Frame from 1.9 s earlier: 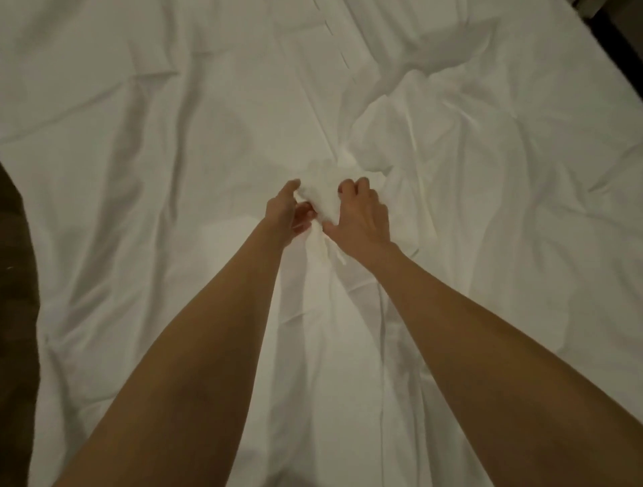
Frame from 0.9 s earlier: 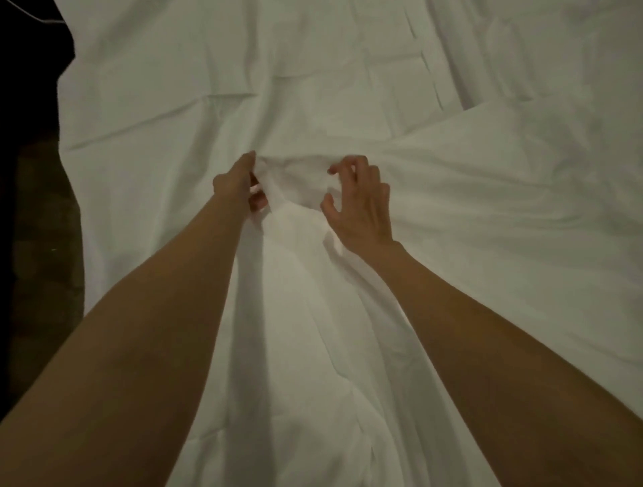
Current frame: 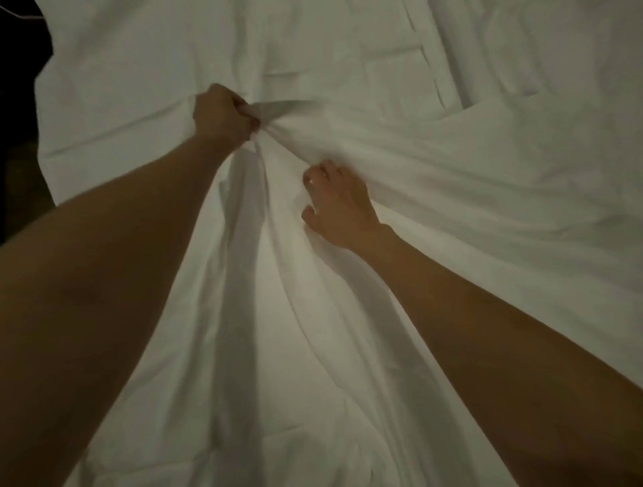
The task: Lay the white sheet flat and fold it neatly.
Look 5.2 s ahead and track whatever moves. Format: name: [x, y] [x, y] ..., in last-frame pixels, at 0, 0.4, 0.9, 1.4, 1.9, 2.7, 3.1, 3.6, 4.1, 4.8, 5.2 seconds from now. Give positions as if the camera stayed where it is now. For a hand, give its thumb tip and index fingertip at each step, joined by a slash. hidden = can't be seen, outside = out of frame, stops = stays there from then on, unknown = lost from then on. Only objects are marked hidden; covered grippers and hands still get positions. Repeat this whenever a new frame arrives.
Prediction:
white pillowcase: [452, 311] [458, 341] [536, 481] outside outside outside outside outside outside outside outside
left hand: [254, 120]/[243, 112] [284, 224]/[260, 213] outside outside outside outside outside outside outside outside outside
right hand: [306, 204]/[309, 178] [305, 226]/[293, 203] [385, 446]/[373, 400] outside outside outside outside outside outside outside outside

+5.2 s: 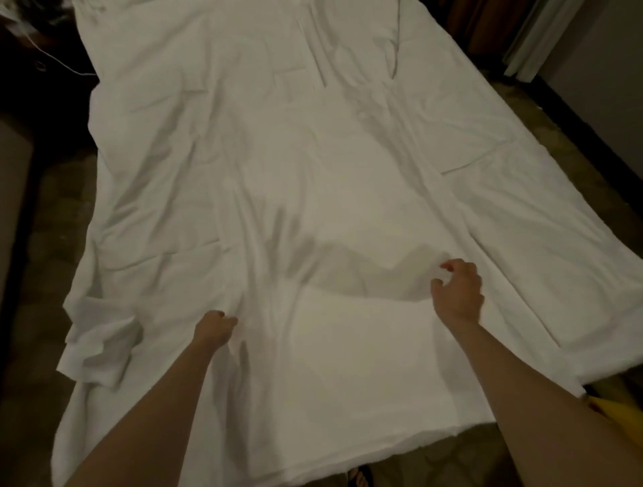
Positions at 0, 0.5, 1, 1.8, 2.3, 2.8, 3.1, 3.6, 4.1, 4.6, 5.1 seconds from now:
white pillowcase: [352, 256] [327, 229] [327, 229] [325, 219] [323, 219] [325, 222] [326, 219] [314, 220] [327, 259] [358, 305] [359, 325]
left hand: [235, 320]/[225, 321] [228, 245]/[223, 249] [226, 224]/[222, 231] [225, 170]/[218, 178] [220, 137]/[204, 139] [221, 125]/[215, 121] [221, 126]/[221, 119] [220, 164]/[223, 157] [209, 248]/[209, 244] [220, 356]/[229, 348] [228, 441]/[235, 437]
right hand: [439, 281]/[444, 267] [332, 230]/[331, 224] [373, 179]/[376, 177] [383, 123]/[396, 122] [366, 102]/[383, 83] [354, 116]/[344, 83] [343, 104]/[344, 85] [374, 120]/[374, 119] [413, 196]/[414, 194] [468, 266]/[465, 260] [496, 354]/[493, 346]

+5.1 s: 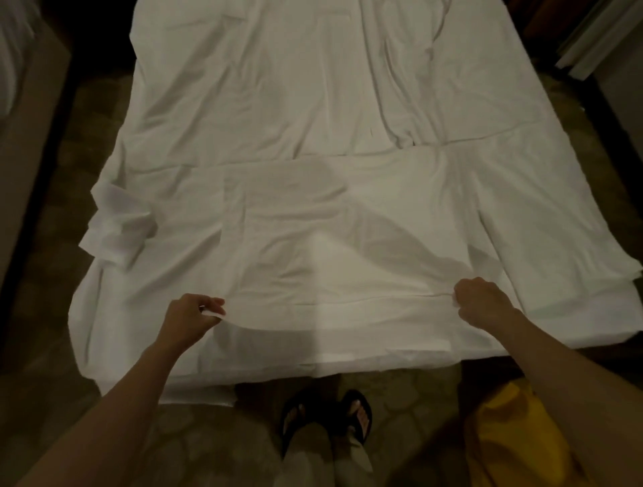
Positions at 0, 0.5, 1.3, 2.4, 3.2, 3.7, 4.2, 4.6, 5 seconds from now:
white pillowcase: [347, 251] [353, 263] [353, 257] [317, 81] [290, 133] [290, 183] [300, 191] [309, 185] [314, 171]
left hand: [216, 321]/[223, 318] [221, 351]/[225, 348] [247, 188]/[239, 177] outside [162, 167]/[169, 173] [172, 241]/[180, 246] [360, 217]/[349, 206] [425, 210]/[405, 206] [402, 204]/[397, 200]
right hand: [462, 298]/[461, 294] [470, 355]/[472, 356] [443, 180]/[444, 167] outside [410, 188]/[406, 191] [385, 252]/[384, 250] [392, 172]/[421, 166] [392, 157]/[408, 155] [411, 152]/[412, 158]

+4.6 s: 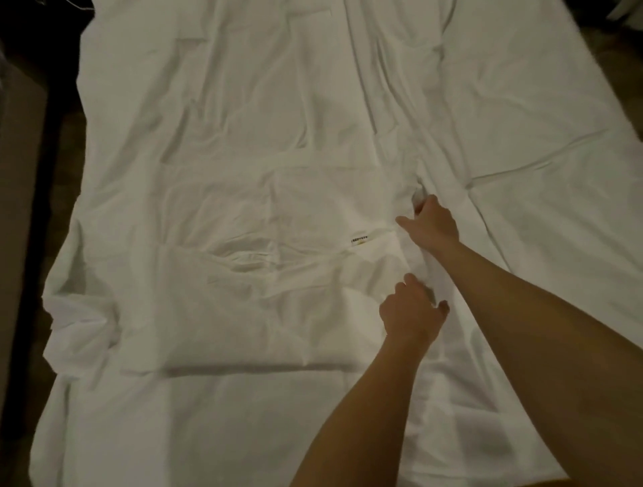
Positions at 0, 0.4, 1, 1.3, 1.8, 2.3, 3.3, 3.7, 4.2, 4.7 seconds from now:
white pillowcase: [291, 266] [292, 259] [242, 261] [184, 257] [197, 255] [205, 262] [213, 289] [211, 287] [278, 269] [564, 276]
left hand: [446, 298]/[418, 287] [413, 294]/[405, 295] [323, 313]/[331, 302] [197, 310]/[204, 311] [130, 346]/[134, 346] [145, 350]/[142, 339] [170, 361]/[168, 348] [172, 275]/[172, 276] [229, 260]/[244, 254] [527, 275]/[516, 257]
right hand: [396, 216]/[419, 208] [421, 210]/[423, 219] [348, 164]/[351, 150] [216, 168]/[221, 171] [137, 226]/[147, 216] [170, 233]/[176, 223] [260, 369]/[285, 358] [248, 250]/[267, 248] [307, 221]/[328, 199] [627, 221]/[633, 181]

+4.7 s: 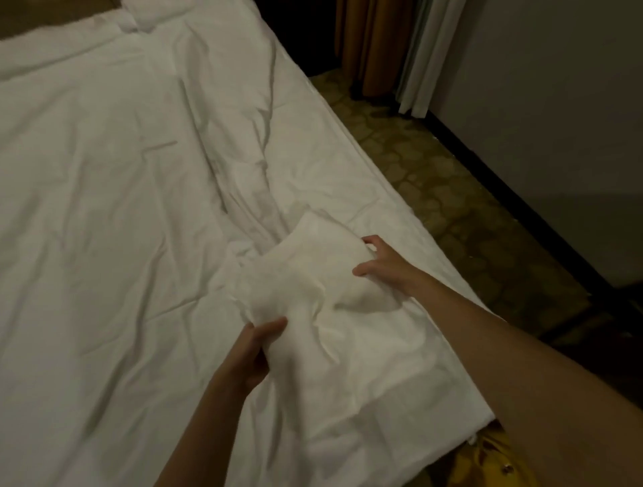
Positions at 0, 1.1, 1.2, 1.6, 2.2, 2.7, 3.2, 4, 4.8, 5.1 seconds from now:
white pillowcase: [327, 316] [394, 301] [392, 302] [394, 300] [396, 301] [334, 274] [19, 383] [5, 423] [32, 438] [33, 441]
left hand: [290, 325]/[295, 312] [409, 383]/[399, 389] [403, 376]/[389, 385] [367, 297]/[345, 315] [368, 313]/[363, 311] [287, 273]/[274, 247] outside outside outside outside
right hand: [352, 271]/[358, 242] [474, 300]/[482, 300] [480, 307]/[485, 303] [425, 270]/[450, 269] [432, 275]/[451, 268] [368, 232]/[377, 224] [86, 306]/[103, 286] [79, 415]/[110, 395] outside/[133, 471] outside

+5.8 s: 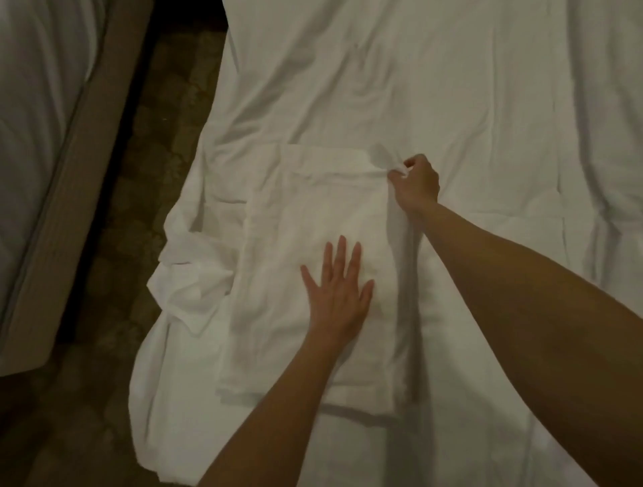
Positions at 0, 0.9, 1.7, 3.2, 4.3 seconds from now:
large white sheet: [598, 146] [598, 146] [598, 146] [630, 177] [638, 185]
left hand: [369, 281]/[354, 248] [312, 262]/[305, 235] [359, 381]/[337, 326] outside outside
right hand: [391, 169]/[406, 166] [330, 210]/[324, 187] [427, 406]/[415, 374] outside outside

